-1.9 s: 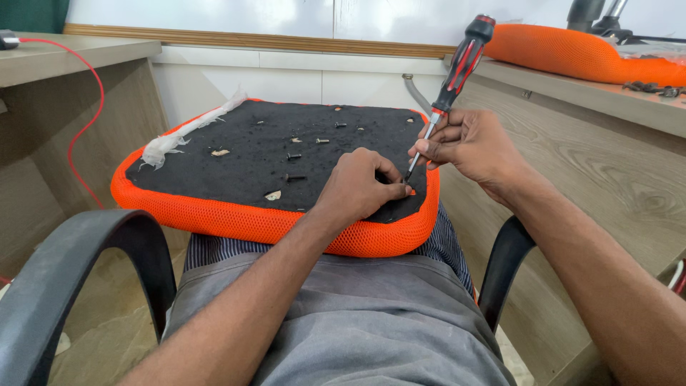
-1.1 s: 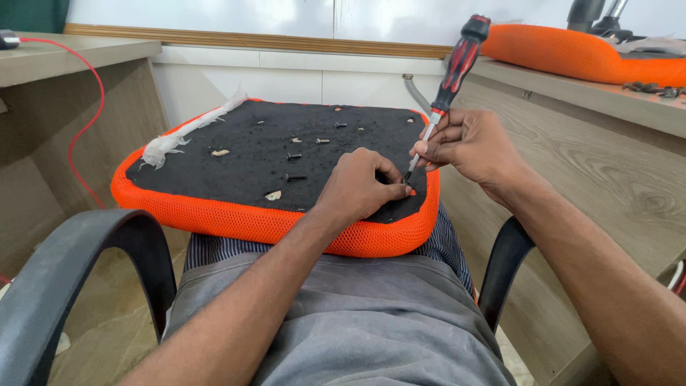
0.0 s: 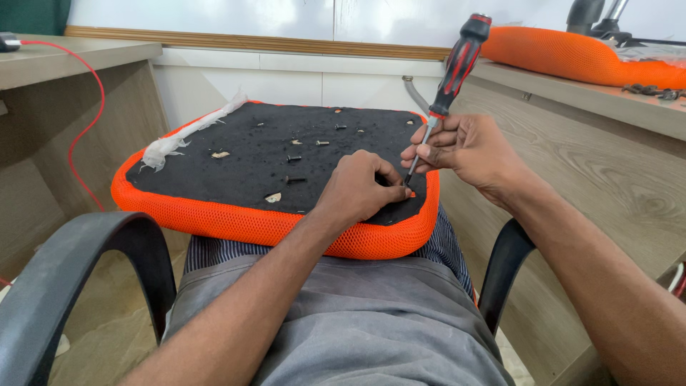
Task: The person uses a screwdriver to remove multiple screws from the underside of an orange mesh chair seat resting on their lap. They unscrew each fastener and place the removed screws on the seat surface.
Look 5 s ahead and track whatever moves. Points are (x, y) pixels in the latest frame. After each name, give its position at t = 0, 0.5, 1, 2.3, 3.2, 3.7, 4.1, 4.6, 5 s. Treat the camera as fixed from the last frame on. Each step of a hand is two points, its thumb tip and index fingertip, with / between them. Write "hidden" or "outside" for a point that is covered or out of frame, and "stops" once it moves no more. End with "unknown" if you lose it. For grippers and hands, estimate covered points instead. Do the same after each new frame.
right hand: (419, 151)/(416, 141) (421, 154)/(415, 139) (420, 152)/(416, 142) (418, 157)/(414, 153) (415, 165)/(420, 158) (419, 160)/(418, 154) (421, 163)/(417, 157) (416, 160)/(411, 150) (416, 147)/(413, 147)

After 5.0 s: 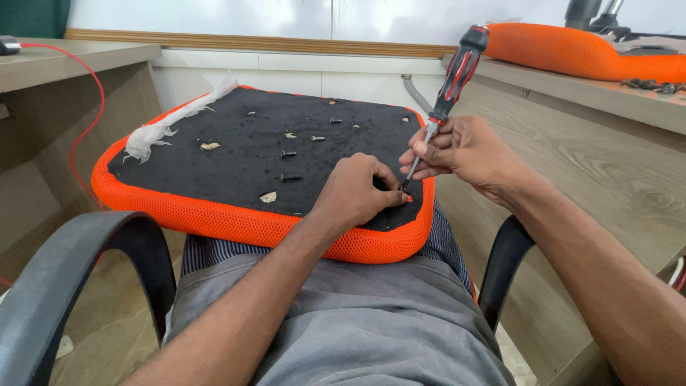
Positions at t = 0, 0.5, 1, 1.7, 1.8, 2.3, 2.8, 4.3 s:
right hand: (416, 145)/(413, 145) (418, 152)/(417, 146) (418, 156)/(414, 145) (418, 156)/(420, 147) (419, 156)/(416, 143) (414, 157)/(416, 147) (411, 156)/(416, 150) (422, 161)/(412, 141)

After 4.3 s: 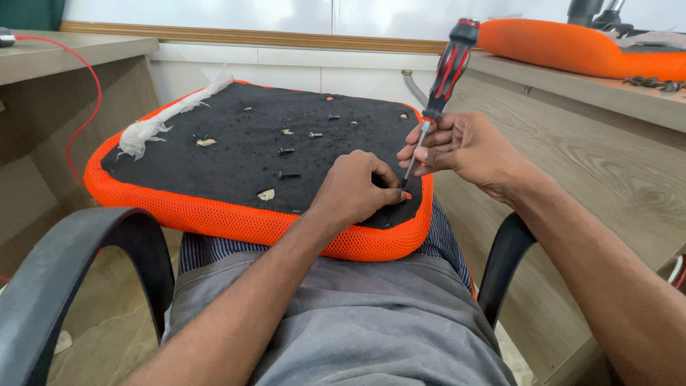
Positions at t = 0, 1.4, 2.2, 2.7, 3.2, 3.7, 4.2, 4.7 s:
right hand: (422, 160)/(412, 140) (415, 159)/(411, 150) (415, 155)/(421, 154) (414, 159)/(420, 147) (418, 147)/(415, 138) stops

